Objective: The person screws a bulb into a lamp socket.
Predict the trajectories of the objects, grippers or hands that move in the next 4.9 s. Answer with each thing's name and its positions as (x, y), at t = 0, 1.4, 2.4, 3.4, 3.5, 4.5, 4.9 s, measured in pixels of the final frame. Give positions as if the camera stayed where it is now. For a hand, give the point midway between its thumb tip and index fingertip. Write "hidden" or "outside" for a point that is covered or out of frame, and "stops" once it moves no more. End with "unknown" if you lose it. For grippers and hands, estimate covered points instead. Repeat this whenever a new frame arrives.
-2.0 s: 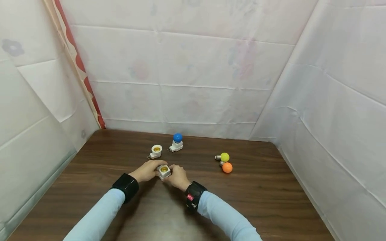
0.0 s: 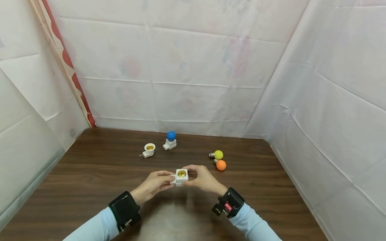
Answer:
orange light bulb: (221, 165) (221, 165) (221, 165) (221, 165) (221, 165) (220, 165) (212, 160)
right hand: (176, 179) (179, 177) (178, 178) (209, 160) (217, 159) (214, 166) (205, 160)

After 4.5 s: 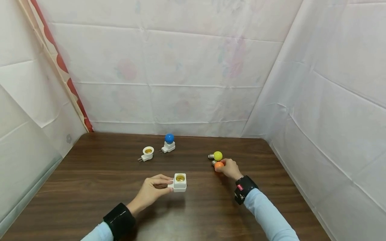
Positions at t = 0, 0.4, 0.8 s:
orange light bulb: (219, 166) (211, 162) (195, 166)
right hand: (213, 167) (204, 161) (188, 166)

